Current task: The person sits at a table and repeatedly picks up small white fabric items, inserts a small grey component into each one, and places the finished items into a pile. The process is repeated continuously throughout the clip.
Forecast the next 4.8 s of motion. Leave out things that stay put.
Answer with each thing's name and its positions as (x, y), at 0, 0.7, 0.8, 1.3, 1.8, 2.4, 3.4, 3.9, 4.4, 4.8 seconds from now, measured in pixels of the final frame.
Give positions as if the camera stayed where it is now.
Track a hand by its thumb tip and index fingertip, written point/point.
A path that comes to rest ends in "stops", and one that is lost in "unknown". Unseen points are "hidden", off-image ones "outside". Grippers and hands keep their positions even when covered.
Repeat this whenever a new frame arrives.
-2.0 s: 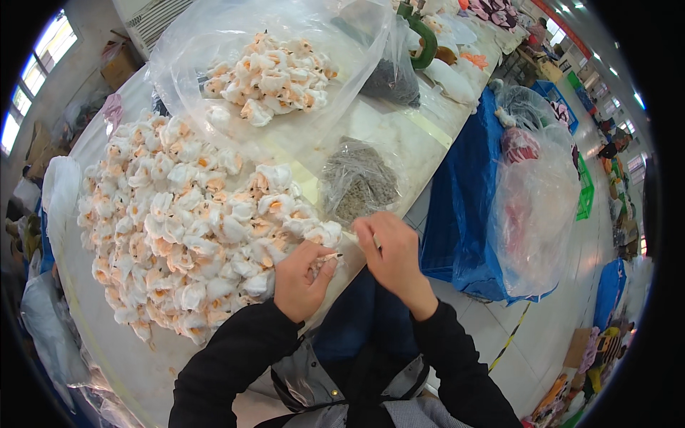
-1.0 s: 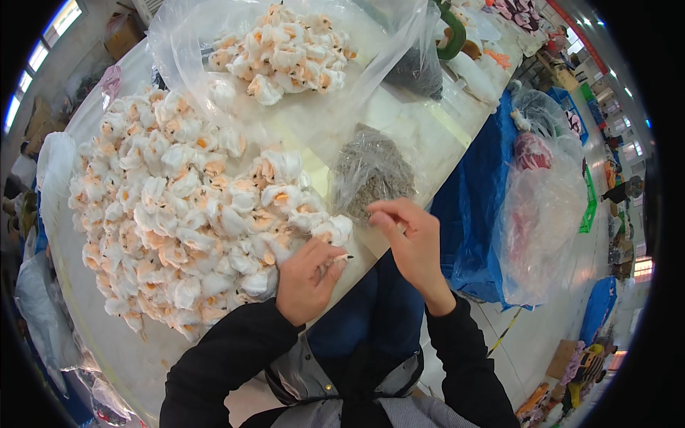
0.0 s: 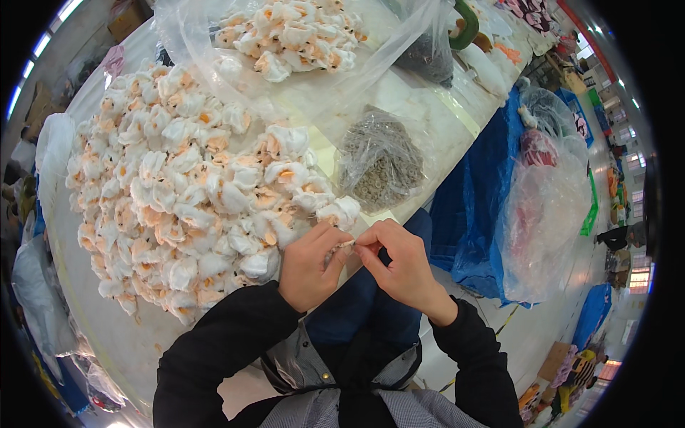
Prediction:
white and peach fabric piece: (285, 142) (285, 142) (285, 142) (285, 142) (354, 210) (363, 253) (349, 261) (344, 256) (334, 247) (335, 247)
left hand: (347, 247)/(349, 242) (346, 252)/(349, 241) (347, 250)/(347, 232) (370, 273)/(378, 246) (352, 261)/(354, 225) (361, 265)/(371, 233) (359, 261)/(359, 247) (353, 255)/(348, 245) (346, 246)/(342, 239) (348, 244)/(342, 238)
right hand: (360, 249)/(362, 246) (360, 251)/(359, 248) (363, 246)/(362, 244) (303, 117)/(312, 100) (372, 201)/(371, 191) (373, 232)/(370, 228) (364, 248)/(368, 248) (369, 233)/(373, 232) (379, 187)/(380, 184) (385, 205)/(387, 202)

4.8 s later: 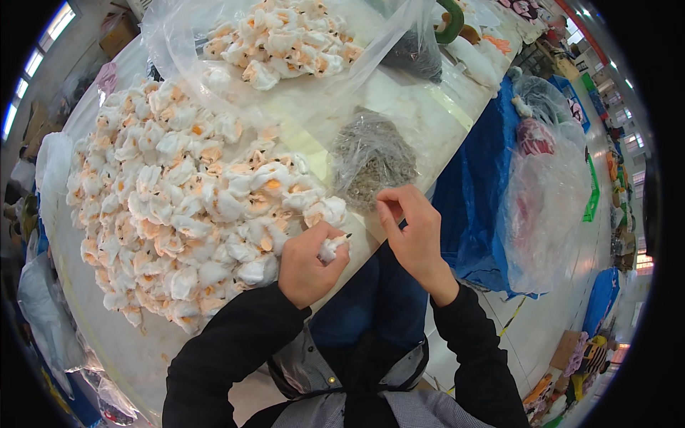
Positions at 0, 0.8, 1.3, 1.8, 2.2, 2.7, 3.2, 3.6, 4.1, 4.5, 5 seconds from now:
white and peach fabric piece: (332, 249) (331, 246) (331, 245) (334, 248) (336, 252) (344, 257) (346, 257) (341, 254) (347, 264) (343, 256) (362, 263)
small grey washer: hidden hidden (366, 173) (351, 233) hidden hidden hidden hidden hidden hidden hidden
left hand: (345, 246)/(339, 240) (344, 244)/(338, 240) (345, 245)/(339, 239) (345, 246)/(340, 239) (346, 249)/(343, 240) (351, 255)/(349, 245) (355, 258)/(351, 247) (351, 251)/(347, 241) (356, 266)/(353, 256) (348, 257)/(349, 246) (359, 267)/(364, 248)
right hand: (380, 205)/(382, 201) (359, 182)/(361, 175) (370, 183)/(368, 176) (361, 239)/(353, 228) (359, 250)/(353, 235) (362, 252)/(363, 246) (359, 254)/(364, 249) (360, 255)/(357, 239) (366, 270)/(371, 261) (369, 271)/(372, 262) (366, 266)/(362, 246)

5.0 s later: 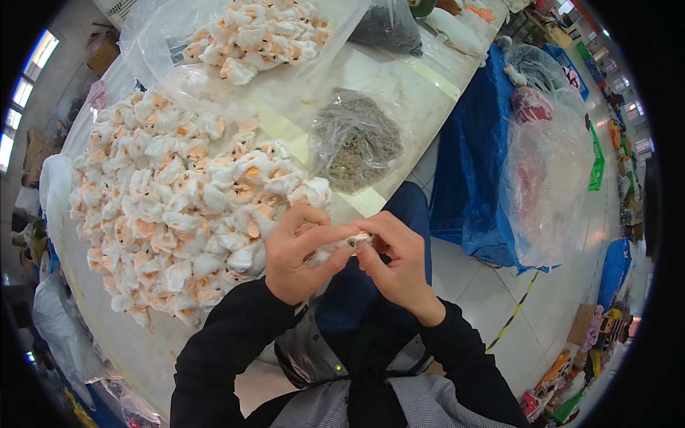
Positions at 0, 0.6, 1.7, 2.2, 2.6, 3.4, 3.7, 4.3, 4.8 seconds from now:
white and peach fabric piece: (348, 243) (351, 251) (358, 261) (355, 267) (355, 269) (377, 275) (373, 281) (380, 290) (375, 287)
left hand: (346, 247)/(348, 227) (348, 253)/(343, 246) (350, 261)/(352, 249) (348, 265)/(349, 256) (338, 263)/(350, 255) (359, 275)/(361, 267) (355, 276)/(353, 272) (358, 287)/(364, 275) (361, 286)/(364, 276)
right hand: (355, 246)/(348, 225) (360, 248)/(356, 234) (365, 257)/(363, 244) (364, 263)/(359, 249) (363, 266)/(360, 252) (375, 275)/(374, 262) (371, 282)/(367, 271) (380, 289)/(382, 278) (380, 285)/(382, 277)

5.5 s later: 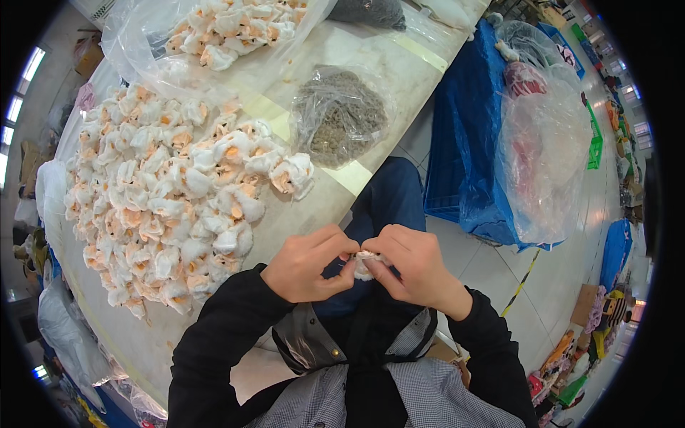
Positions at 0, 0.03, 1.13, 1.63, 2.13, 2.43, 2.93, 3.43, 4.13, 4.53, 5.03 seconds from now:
white and peach fabric piece: (366, 264) (366, 264) (361, 252) (368, 245) (344, 229) (333, 224) (318, 231) (321, 233) (311, 221) (314, 220) (319, 224)
small grey washer: hidden hidden hidden hidden hidden hidden hidden hidden (326, 134) (320, 197) hidden
left hand: (347, 261)/(353, 252) (348, 261)/(354, 251) (348, 250)/(350, 244) (333, 244)/(347, 234) (341, 234)/(342, 210) (331, 224)/(333, 207) (326, 228)/(325, 214) (325, 226)/(326, 215) (316, 213)/(314, 204) (319, 214)/(319, 204) (322, 217)/(318, 212)
right hand: (365, 262)/(368, 251) (366, 262)/(369, 250) (367, 252)/(366, 242) (367, 247)/(373, 232) (346, 228)/(350, 217) (341, 227)/(343, 213) (326, 221)/(330, 212) (328, 215)/(335, 207) (333, 145)/(330, 139) (323, 198)/(320, 197) (329, 208)/(330, 203)

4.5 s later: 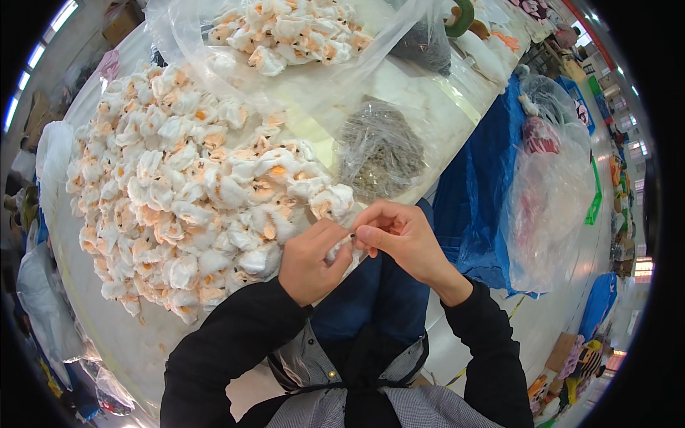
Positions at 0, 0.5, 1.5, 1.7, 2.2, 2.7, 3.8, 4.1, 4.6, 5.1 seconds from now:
left hand: (349, 246)/(349, 237) (349, 249)/(347, 244) (351, 251)/(351, 241) (348, 245)/(351, 227) (350, 252)/(346, 237) (366, 258)/(364, 241) (339, 245)/(339, 244) stops
right hand: (358, 233)/(354, 231) (359, 242)/(361, 237) (359, 245)/(361, 239) (375, 236)/(377, 228) (363, 249)/(367, 242) (359, 257)/(363, 248) (365, 186)/(369, 181) (365, 186)/(369, 181) (372, 179)/(375, 174) (372, 162)/(375, 156)

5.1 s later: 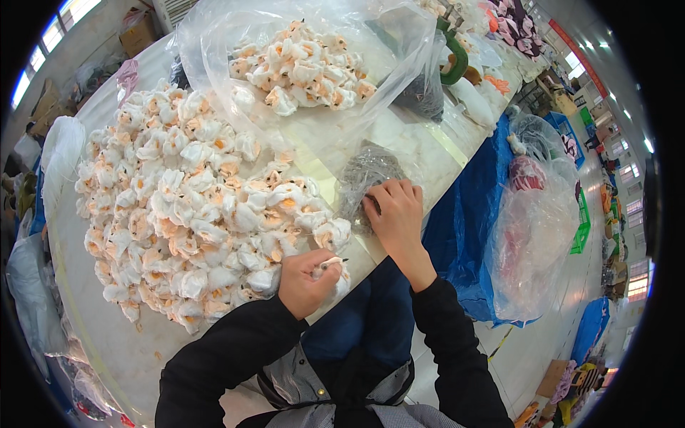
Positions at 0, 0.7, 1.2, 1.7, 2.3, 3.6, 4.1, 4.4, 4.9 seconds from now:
white and peach fabric piece: (334, 272) (333, 273) (334, 271) (334, 268) (336, 272) (339, 279) (340, 283) (342, 278) (328, 193)
left hand: (337, 267)/(337, 266) (337, 268)/(338, 268) (338, 267)/(338, 269) (336, 265)/(337, 263) (339, 267)/(339, 264) (343, 277)/(342, 275) (345, 279)/(343, 276) (347, 273)/(346, 268) (339, 270)/(337, 248)
right hand: (368, 200)/(371, 195) (372, 204)/(373, 196) (366, 199)/(368, 193) (356, 254)/(354, 249) (352, 265)/(352, 256) (352, 276)/(355, 272) (349, 275)/(352, 271) (352, 269)/(353, 263) (312, 156)/(314, 143)

